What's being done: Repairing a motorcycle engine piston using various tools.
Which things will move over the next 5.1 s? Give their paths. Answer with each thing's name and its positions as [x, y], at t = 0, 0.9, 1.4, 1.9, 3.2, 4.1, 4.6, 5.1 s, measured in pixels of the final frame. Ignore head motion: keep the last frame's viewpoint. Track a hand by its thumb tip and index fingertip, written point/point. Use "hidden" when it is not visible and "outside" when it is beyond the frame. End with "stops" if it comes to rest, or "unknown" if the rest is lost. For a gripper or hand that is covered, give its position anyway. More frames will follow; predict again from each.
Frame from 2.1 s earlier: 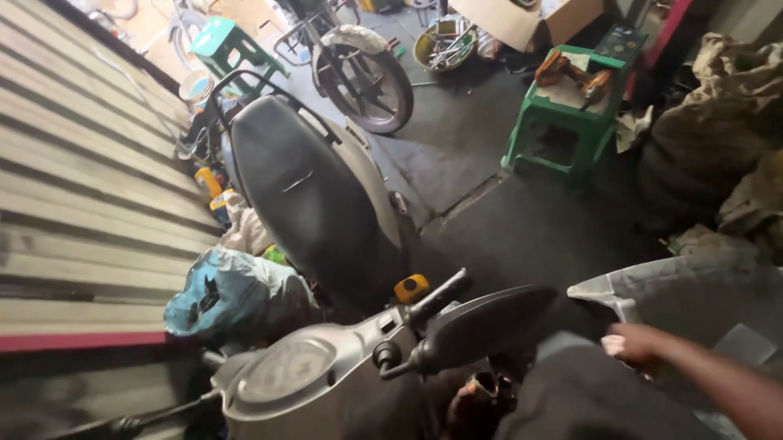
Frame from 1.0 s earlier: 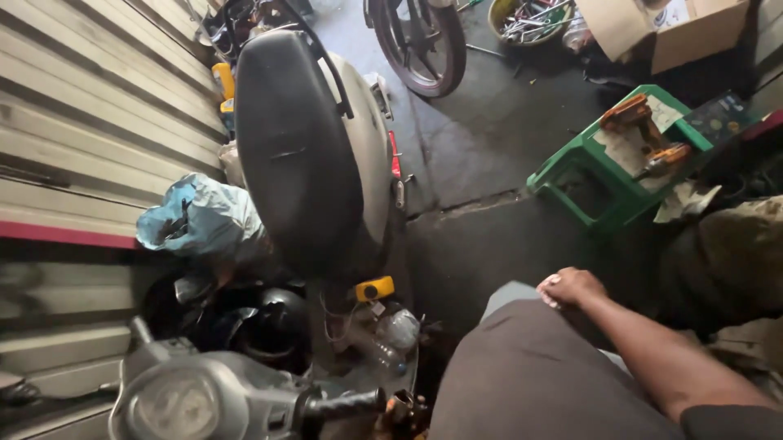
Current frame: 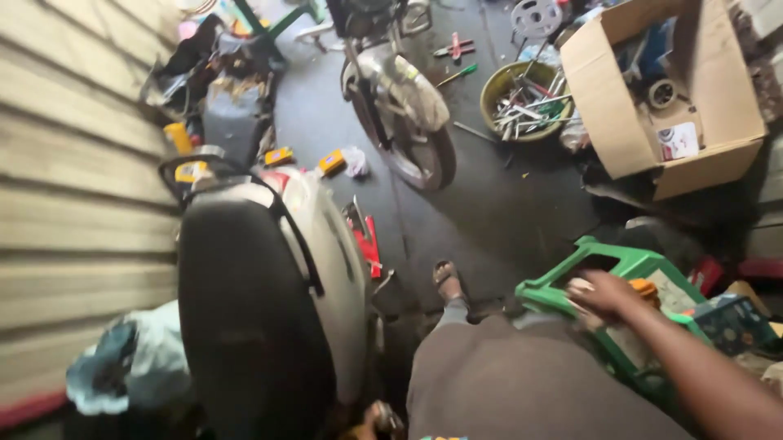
large metal piston: hidden [442, 59] outside outside hidden outside outside outside
small metal piston: hidden [431, 29] outside outside [455, 8] outside outside outside
white and pink rag: [581, 297] [654, 80] outside outside outside hidden hidden hidden
right hand: [568, 297]/[579, 287] [644, 68]/[648, 75] outside outside outside unknown

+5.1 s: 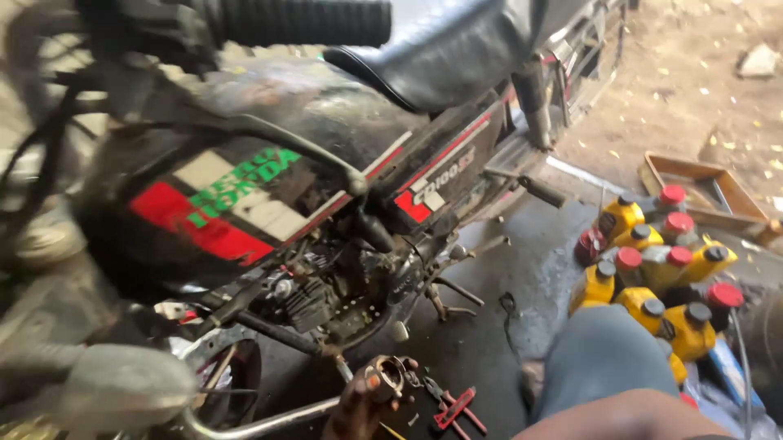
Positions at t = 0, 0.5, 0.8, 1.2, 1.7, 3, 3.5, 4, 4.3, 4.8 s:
large metal piston: [410, 375] [397, 378] [413, 368] [411, 353] [410, 350] [415, 366] [417, 381] [397, 382] [394, 376] [402, 382]
small metal piston: [388, 376] [374, 395] [376, 383] [344, 366] [381, 374] [386, 416] hidden hidden hidden hidden
left hand: [371, 422]/[399, 402] [366, 387]/[387, 371] [388, 387]/[404, 370] [345, 386]/[374, 346] [409, 377]/[398, 362] outside [422, 424]/[390, 362] [407, 400]/[388, 370] [402, 393]/[386, 363] [419, 402]/[386, 358]
right hand: outside [434, 346]/[426, 339] [427, 390]/[406, 357] [425, 371]/[408, 341] [430, 363]/[405, 326] [434, 373]/[408, 341] [429, 349]/[425, 380] [426, 366]/[415, 371] [425, 381]/[406, 359] [429, 383]/[410, 359]

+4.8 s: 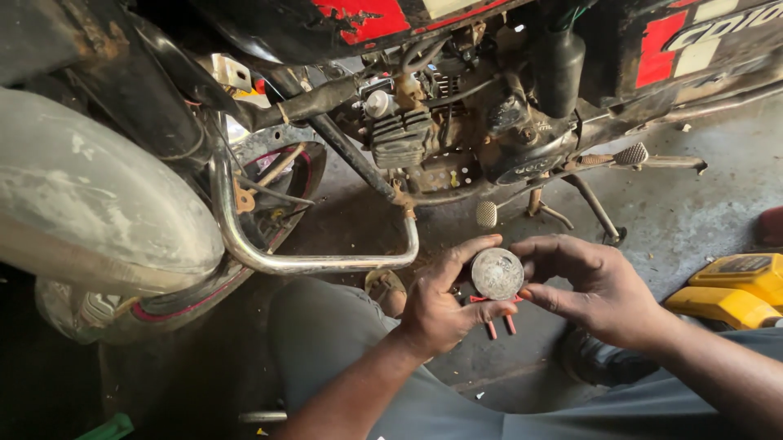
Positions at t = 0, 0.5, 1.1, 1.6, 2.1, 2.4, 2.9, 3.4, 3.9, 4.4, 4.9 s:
large metal piston: [497, 274] [492, 288] [491, 270] [495, 278] [489, 284] [494, 288] [489, 281] [488, 280] [491, 281] [489, 297] [476, 275]
left hand: [514, 312]/[491, 238] [514, 331]/[482, 259] [494, 299]/[490, 254] [514, 311]/[469, 251] [511, 306]/[476, 254] [509, 319]/[472, 249] [502, 307]/[473, 253] [503, 305]/[478, 249] [505, 308]/[483, 248] [510, 325]/[494, 264] [489, 293]/[478, 259]
right hand: [530, 291]/[516, 250] [530, 301]/[515, 263] [522, 287]/[505, 256] [521, 298]/[499, 257] [518, 299]/[494, 254] [518, 310]/[494, 259] [511, 301]/[496, 245] [510, 306]/[498, 234] [529, 299]/[507, 236] [514, 316]/[492, 273] [523, 337]/[501, 331]

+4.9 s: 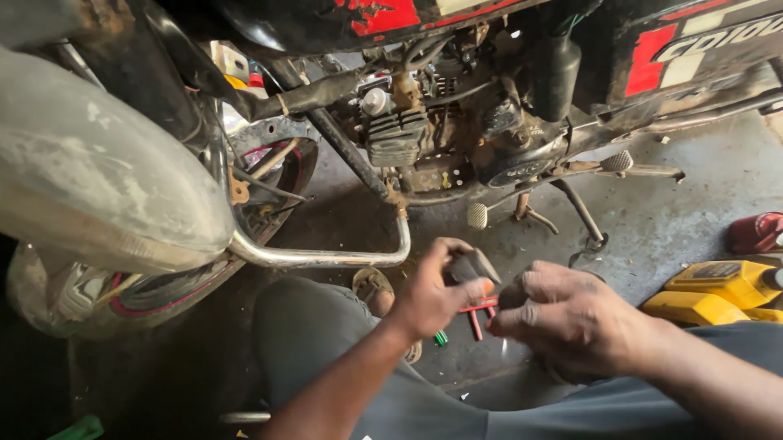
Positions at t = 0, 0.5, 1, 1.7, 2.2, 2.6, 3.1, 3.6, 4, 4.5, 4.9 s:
thin piston ring: [504, 320] [576, 143] [559, 147] hidden hidden hidden hidden hidden hidden hidden hidden
left hand: [485, 288]/[474, 255] [484, 274]/[479, 247] [473, 276]/[469, 248] [493, 290]/[456, 236] [496, 297]/[467, 236] [496, 284]/[462, 234] [495, 283]/[467, 244] [489, 293]/[468, 237] [478, 290]/[464, 252] [478, 282]/[463, 259] [469, 289]/[471, 249]
right hand: [520, 330]/[499, 323] [572, 155]/[574, 137] [565, 150]/[566, 139] [499, 277]/[478, 239] [508, 282]/[484, 233] [501, 277]/[479, 229] [500, 278]/[475, 231] [513, 283]/[482, 225] [502, 285]/[483, 233] [505, 265]/[491, 254] [509, 261]/[498, 254]

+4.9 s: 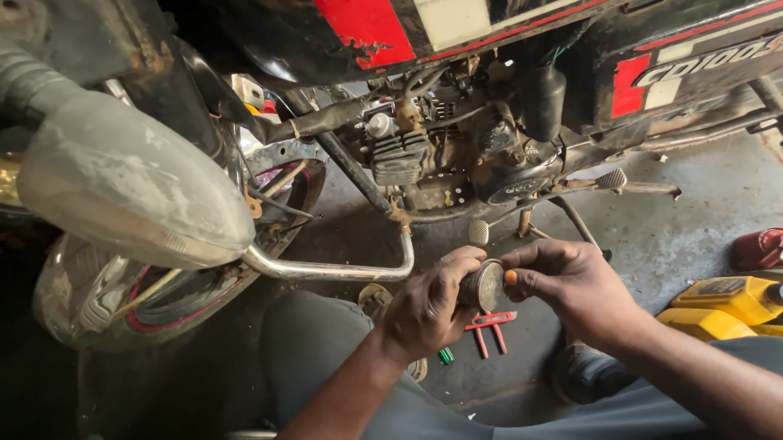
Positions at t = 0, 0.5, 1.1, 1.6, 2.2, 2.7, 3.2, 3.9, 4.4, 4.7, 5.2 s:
large metal piston: [482, 286] [486, 287] [478, 292] [470, 285] [471, 299] [475, 286] [475, 313] [473, 277] [453, 268] stops
thin piston ring: [492, 279] [482, 282] [474, 289] [469, 284] [478, 297] [488, 281] [487, 307] [561, 159] [547, 161] [550, 159] hidden
left hand: [475, 303]/[475, 263] [499, 316]/[478, 260] [489, 328]/[482, 272] [484, 324]/[473, 273] [476, 334]/[471, 282] [484, 324]/[478, 272] [488, 339]/[483, 291] [481, 294]/[484, 277] [463, 281]/[463, 268] [465, 284]/[459, 264] [457, 289]/[461, 265]
right hand: [514, 276]/[502, 269] [513, 270]/[504, 260] [504, 283]/[498, 275] [493, 277]/[485, 271] [494, 278]/[488, 272] [499, 271]/[506, 269] [494, 286]/[495, 281] [577, 161]/[573, 162] [556, 152]/[557, 147] [558, 163]/[556, 150] [568, 164]/[572, 149]

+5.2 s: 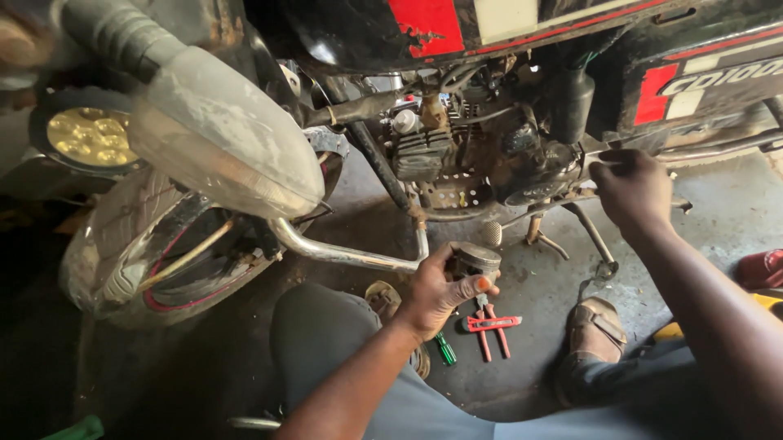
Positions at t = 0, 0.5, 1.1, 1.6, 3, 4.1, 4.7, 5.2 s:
large metal piston: [473, 263] [491, 268] [464, 271] [498, 275] [499, 278] [499, 272] [491, 266] [499, 277]
left hand: [483, 282]/[484, 261] [504, 300]/[494, 261] [456, 280]/[464, 274] [503, 304]/[493, 264] [515, 306]/[493, 271] [512, 299]/[494, 260] [499, 294]/[487, 250] [505, 303]/[491, 252]
right hand: [591, 171]/[595, 157] [514, 278]/[511, 240] [513, 292]/[510, 252] [530, 294]/[503, 258] [522, 293]/[503, 260] [524, 290]/[507, 248] [516, 293]/[508, 244] [527, 295]/[509, 250]

